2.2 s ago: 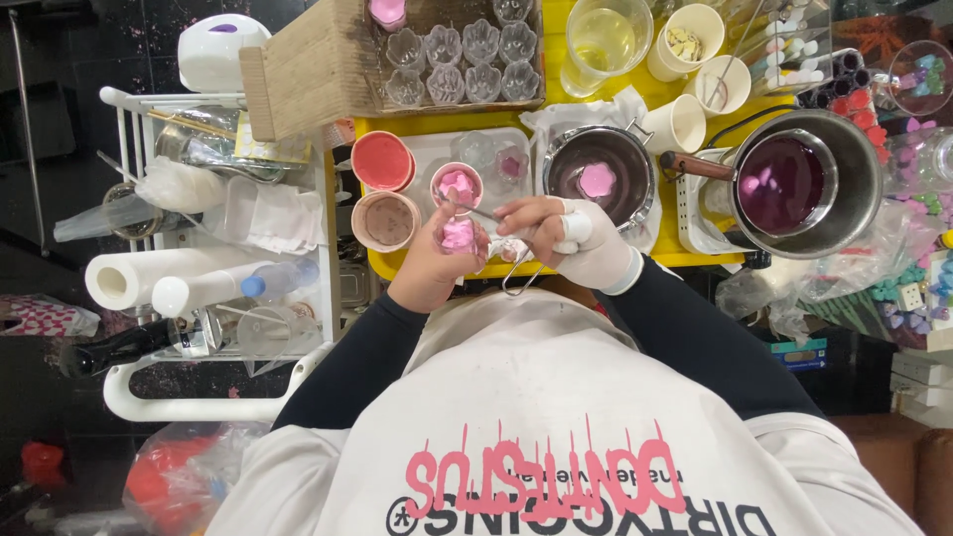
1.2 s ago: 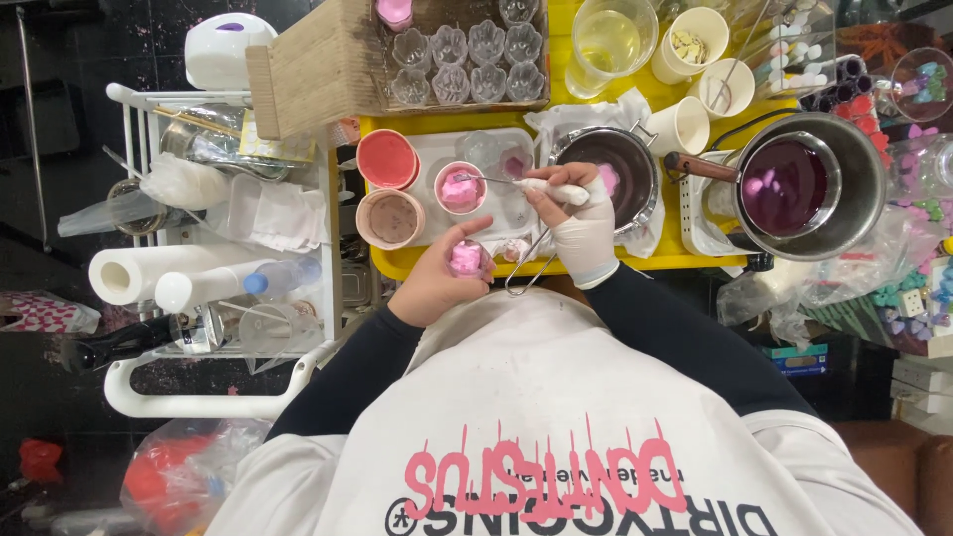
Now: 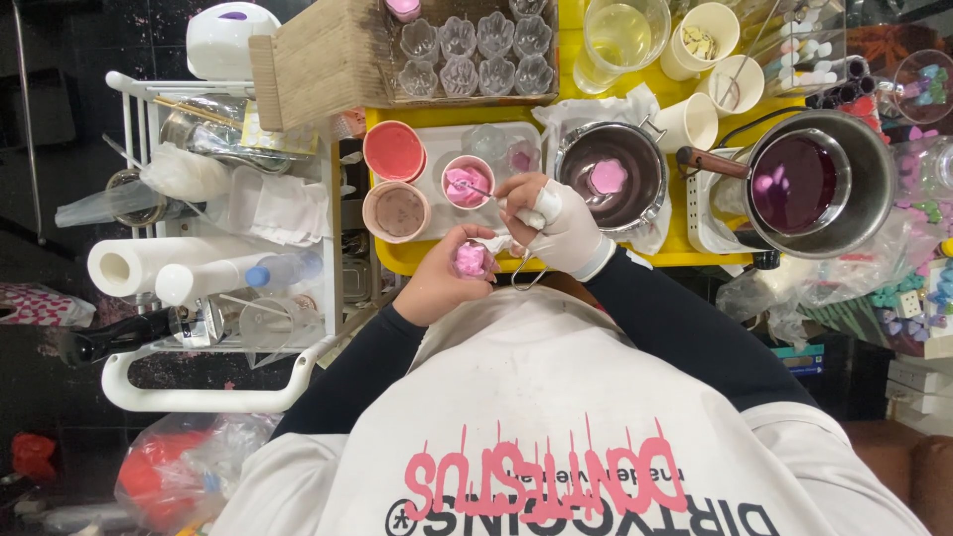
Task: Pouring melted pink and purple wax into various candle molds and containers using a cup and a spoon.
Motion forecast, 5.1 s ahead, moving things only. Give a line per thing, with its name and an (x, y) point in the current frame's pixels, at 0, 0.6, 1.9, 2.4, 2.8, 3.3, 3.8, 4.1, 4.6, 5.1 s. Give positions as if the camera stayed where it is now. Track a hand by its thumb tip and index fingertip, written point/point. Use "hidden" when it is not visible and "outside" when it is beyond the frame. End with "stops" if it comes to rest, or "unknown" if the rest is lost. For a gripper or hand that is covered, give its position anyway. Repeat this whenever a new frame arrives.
clear flower-shaped mold: (474, 259) (472, 256) (479, 231) (489, 213) (501, 204) (493, 203) (483, 189) stops
metal spatula with white wrapped handle: (506, 204) (501, 203) (576, 247) (567, 219) (577, 177) (557, 209) (537, 178) (532, 145) (529, 129) (535, 120)
left hand: (489, 290)/(494, 238) (488, 287)/(489, 237) (509, 248)/(487, 210) (519, 222)/(483, 188) (531, 217)/(501, 177) (510, 211)/(491, 180) (509, 193)/(467, 174) (509, 184)/(465, 179) stops
right hand: (505, 220)/(513, 215) (501, 222)/(504, 212) (587, 253)/(620, 243) (566, 241)/(592, 226) (578, 195)/(607, 163) (551, 227)/(572, 211) (530, 197)/(545, 177) (527, 162)/(541, 125) (526, 136)/(545, 95) (539, 109)/(560, 81)

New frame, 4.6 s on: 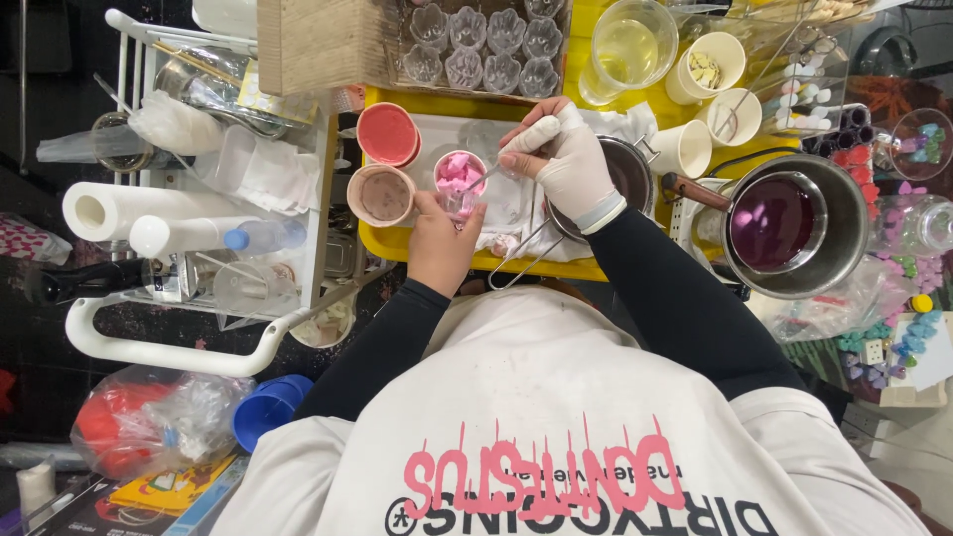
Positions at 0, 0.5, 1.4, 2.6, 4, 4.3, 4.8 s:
clear flower-shaped mold: (457, 204) (459, 199) (461, 248) (466, 263) (447, 255) (449, 252) (460, 258)
metal spatula with white wrapped handle: (508, 153) (515, 146) (555, 196) (550, 198) (548, 204) (549, 278) (496, 303)
left hand: (481, 207)/(439, 200) (480, 201)/(437, 195) (485, 250)/(443, 216) (484, 273)/(465, 239) (464, 267)/(447, 231) (476, 262)/(457, 232) (483, 269)/(471, 236)
right hand: (504, 161)/(529, 123) (520, 136)/(545, 110) (538, 193)/(573, 192) (532, 200)/(550, 195) (561, 195)/(569, 197) (578, 272)/(584, 274) (481, 348)/(504, 332)

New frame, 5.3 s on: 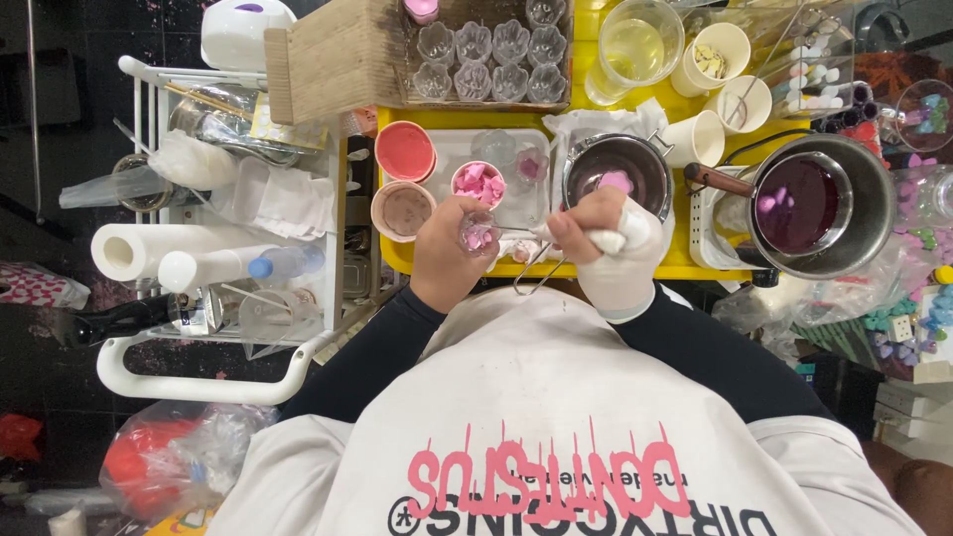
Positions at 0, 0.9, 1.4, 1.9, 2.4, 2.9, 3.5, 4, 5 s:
clear flower-shaped mold: (478, 234) (469, 240) (462, 230) (454, 204) hidden hidden (462, 179) (448, 168) (446, 179)
metal spatula with white wrapped handle: (554, 234) (525, 263) (536, 242) (520, 216) (524, 180) (533, 176) (494, 223) (554, 209) (535, 207)
left hand: (493, 239)/(483, 208) (485, 241)/(478, 215) (475, 229)/(470, 204) (456, 203)/(452, 179) (435, 166)/(443, 156) (440, 159)/(448, 154) (446, 151)/(449, 149) (434, 162)/(453, 151) (456, 182)/(460, 158)
right hand: (552, 219)/(566, 228) (516, 281)/(539, 273) (542, 253)/(551, 253) (567, 182)/(556, 200) (565, 143)/(554, 160) (578, 140)/(570, 160) (503, 256)/(493, 245) (548, 221)/(564, 219) (532, 221)/(549, 215)

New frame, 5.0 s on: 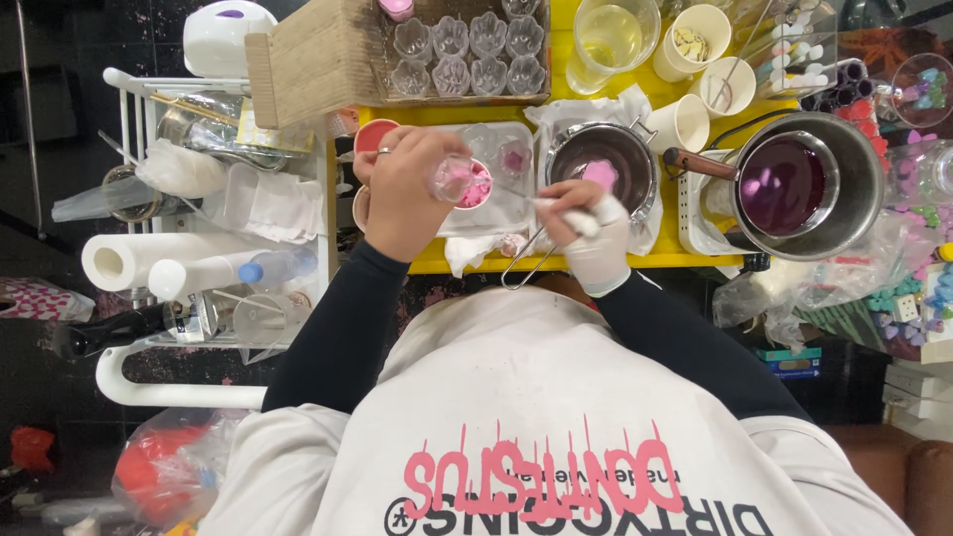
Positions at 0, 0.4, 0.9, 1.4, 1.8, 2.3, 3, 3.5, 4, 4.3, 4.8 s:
clear flower-shaped mold: (451, 179) (445, 197) (466, 208) (465, 201) (459, 173) (466, 168) (444, 169) (453, 175) (470, 151) (466, 147) (451, 156)
metal spatula with white wrapped handle: (542, 204) (587, 225) (531, 235) (550, 233) (558, 217) (525, 213) (549, 198) (558, 189) (548, 165) (554, 181) (524, 200)
left hand: (461, 182)/(465, 157) (471, 206)/(466, 176) (491, 197)/(487, 185) (480, 193)/(483, 174) (453, 153)/(472, 149) (455, 151)/(471, 149) (461, 173)/(441, 145) (465, 187)/(441, 153) (453, 150)/(471, 129) (450, 144)/(466, 124) (478, 176)/(443, 139)
right hand: (539, 219)/(557, 212) (605, 225)/(644, 213) (529, 247)/(557, 246) (552, 238)/(584, 233) (557, 223)/(590, 221) (520, 221)/(545, 223) (549, 209)/(565, 199) (555, 201)/(570, 193) (549, 174)/(568, 163) (549, 188)/(570, 177) (526, 219)/(538, 210)

